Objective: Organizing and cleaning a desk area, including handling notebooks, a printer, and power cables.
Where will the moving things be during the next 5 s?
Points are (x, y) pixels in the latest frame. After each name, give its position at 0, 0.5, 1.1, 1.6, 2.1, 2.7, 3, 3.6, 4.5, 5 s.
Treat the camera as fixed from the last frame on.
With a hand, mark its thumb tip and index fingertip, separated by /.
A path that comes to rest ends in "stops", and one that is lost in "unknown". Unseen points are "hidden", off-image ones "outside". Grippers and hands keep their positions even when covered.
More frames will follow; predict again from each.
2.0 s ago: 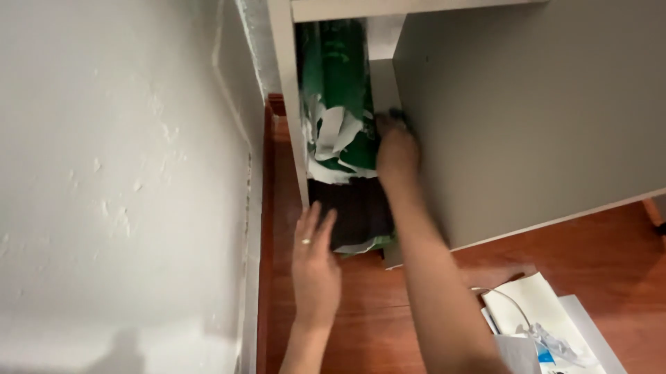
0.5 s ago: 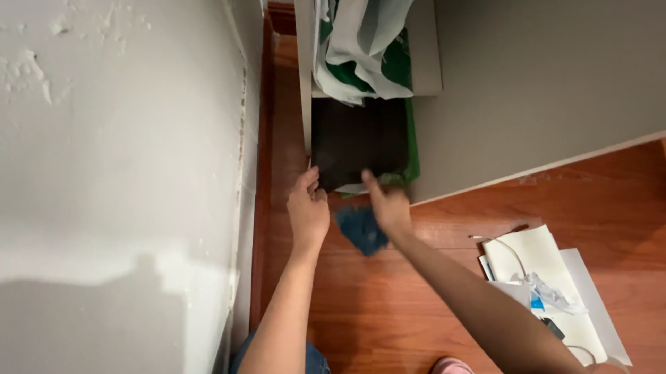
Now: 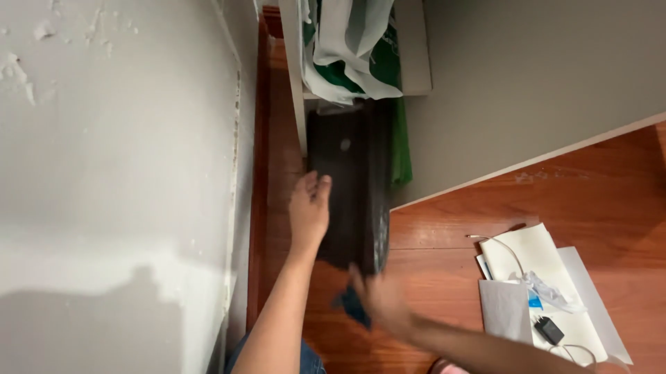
blue cleaning cloth: (354, 304) (382, 288) hidden hidden (415, 261) (359, 237) (349, 244) hidden hidden hidden
black document folder: (350, 185) (347, 191) (371, 295) (372, 282) (386, 217) (369, 295) (396, 285) (376, 311) (236, 330) (358, 267)
white printed certificate: hidden (351, 156) (351, 156) (351, 156) (351, 156) (338, 158) (336, 190) (361, 255) (359, 307) (359, 303)
green plastic folder: (402, 151) (402, 151) (402, 151) (402, 151) (402, 151) (402, 151) (402, 151) (402, 151) (374, 145) (364, 134)
left hand: (321, 177)/(312, 171) (367, 195)/(354, 194) (315, 248)/(313, 244) (311, 243)/(307, 225) (328, 265)/(318, 229) (316, 277)/(327, 275) (326, 262)/(336, 253) (320, 290)/(331, 274) (376, 187)/(374, 138) (329, 154)/(322, 121)
right hand: (355, 275)/(358, 276) (358, 235)/(397, 211) (433, 336)/(430, 331) (427, 341)/(439, 339) (418, 249)/(422, 241) (348, 194)/(352, 204) (374, 240)/(372, 238) (389, 277)/(386, 263) (392, 307)/(370, 289) (381, 318)/(373, 298)

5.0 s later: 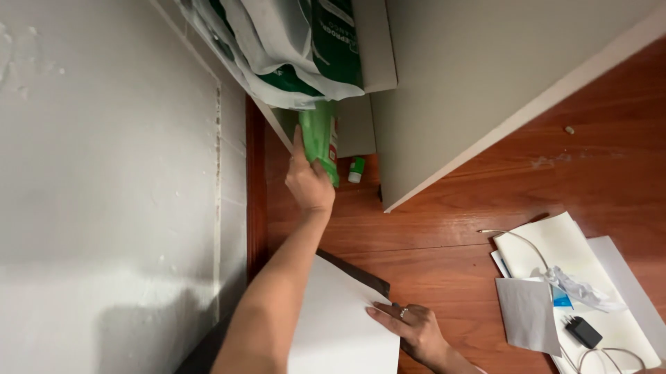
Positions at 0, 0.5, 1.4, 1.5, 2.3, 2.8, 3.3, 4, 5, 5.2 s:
blue cleaning cloth: hidden hidden hidden hidden (401, 328) (402, 318) (389, 293) (357, 241) (339, 185) (349, 163)
black document folder: (354, 274) (350, 269) outside (273, 372) (219, 343) outside (255, 320) (262, 171) (299, 129) (276, 138)
white printed certificate: (341, 322) (333, 319) (303, 323) (326, 302) (389, 150) (385, 151) hidden hidden hidden hidden
green plastic folder: (321, 140) (338, 127) (250, 150) (250, 150) (250, 150) (250, 150) (250, 150) hidden hidden hidden
left hand: (312, 157)/(298, 124) (357, 167)/(362, 155) (245, 305)/(232, 290) (238, 262)/(247, 261) (293, 222)/(279, 208) (304, 209)/(305, 217) (287, 205)/(291, 216) (295, 133)/(297, 138) (355, 154)/(314, 124) (354, 198)/(342, 191)
right hand: (385, 326)/(372, 307) (395, 332)/(375, 315) (372, 323)/(352, 306) (371, 317)/(365, 290) (382, 252)/(386, 228) (377, 236)/(388, 220) (375, 222)/(386, 204) (363, 219)/(383, 194) (357, 140)/(363, 135) (360, 151)/(369, 148)

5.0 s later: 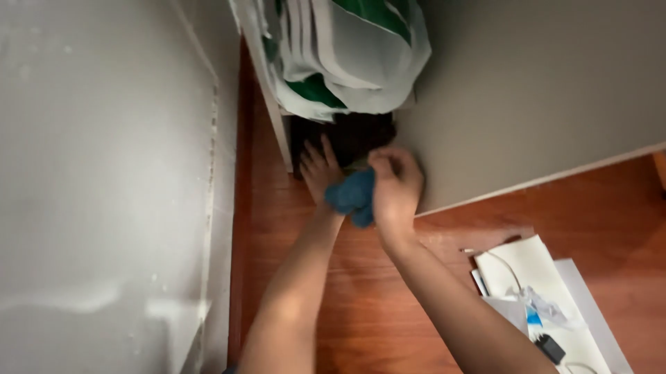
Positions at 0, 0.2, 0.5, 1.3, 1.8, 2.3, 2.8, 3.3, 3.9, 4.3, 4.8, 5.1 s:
blue cleaning cloth: (353, 196) (363, 175) (368, 114) (330, 156) (294, 201) (317, 209) (346, 208) (366, 203) (343, 277) (428, 146) hidden (434, 112)
small green tube with white cap: hidden hidden hidden hidden (366, 175) (422, 256) (436, 273) stops
left hand: (358, 167)/(320, 134) (356, 210)/(341, 202) (353, 212)/(326, 194) (312, 198)/(306, 200) (283, 192)/(302, 192) (306, 190)/(313, 194) (355, 207)/(330, 205) (256, 204)/(261, 192) (262, 201)/(258, 188) (299, 199)/(290, 184) (379, 215)/(375, 203) (334, 196)/(389, 198)
right hand: (374, 153)/(379, 149) (375, 164)/(383, 162) (358, 143)/(364, 124) (345, 174)/(348, 166) (360, 189)/(360, 174) (433, 267)/(430, 252) (355, 239)/(357, 204) (343, 211)/(350, 188) (337, 281)/(328, 271) (403, 205)/(401, 181) unknown

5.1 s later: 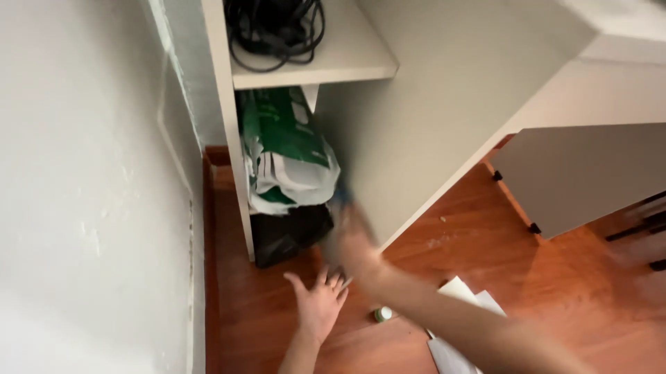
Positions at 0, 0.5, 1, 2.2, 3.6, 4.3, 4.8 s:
blue cleaning cloth: (344, 195) (425, 153) outside outside outside outside hidden
left hand: (285, 274)/(329, 266) (280, 276)/(319, 264) (479, 114)/(436, 73) outside (575, 8)/outside (619, 6)/outside (573, 23)/outside
right hand: (341, 254)/(341, 228) (423, 205)/(401, 201) (586, 55)/(599, 37) outside outside (640, 68)/(643, 57) outside

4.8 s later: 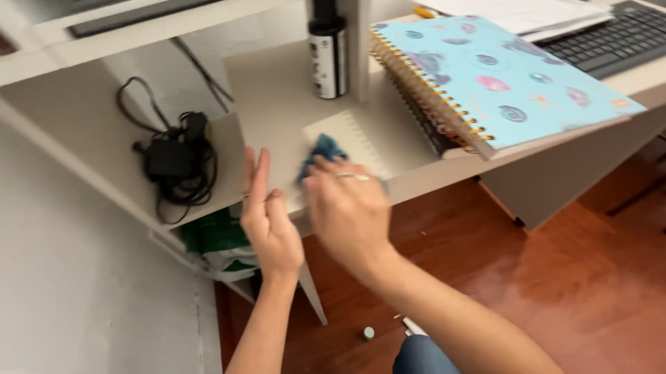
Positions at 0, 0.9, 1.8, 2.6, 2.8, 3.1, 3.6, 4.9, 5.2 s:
blue cleaning cloth: (324, 156) (240, 164) (235, 138) (425, 121) (386, 118) stops
black power adapter with cord: (169, 161) (169, 161) (169, 161) (169, 161) (169, 161) (169, 161) (150, 139) (189, 287) (211, 269)
left hand: (271, 192)/(265, 152) (263, 198)/(241, 166) (275, 207)/(248, 166) (273, 208)/(250, 169) (269, 209)/(247, 170) (263, 205)/(252, 169) (199, 157)/(136, 131) (169, 301)/(180, 292) (191, 292)/(204, 274)
right hand: (311, 178)/(315, 170) (277, 179)/(267, 140) (254, 157)/(256, 125) (375, 97)/(378, 102) (288, 139)/(298, 135) (255, 158)/(254, 148) (250, 153)/(250, 146) (248, 299)/(245, 281) (225, 333)/(218, 278)

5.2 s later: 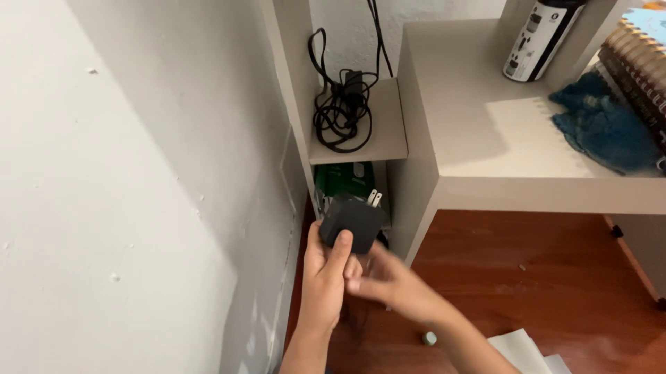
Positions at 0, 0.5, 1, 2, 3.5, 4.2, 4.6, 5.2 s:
black power adapter with cord: (353, 223) (359, 293) (323, 226) (325, 219) (362, 269) (305, 192) (337, 206) (331, 215)
left hand: (343, 232)/(348, 224) (351, 300)/(346, 288) (329, 245)/(314, 228) (327, 239)/(309, 220) (339, 282)/(342, 255) (302, 217)/(299, 197) (334, 230)/(327, 208) (323, 230)/(312, 208)
right hand: (353, 281)/(349, 235) (383, 276)/(383, 267) (334, 292)/(332, 302) (340, 277)/(351, 271) (366, 251)/(364, 225) (356, 303)/(355, 300) (344, 335)/(353, 273) (364, 305)/(379, 305)

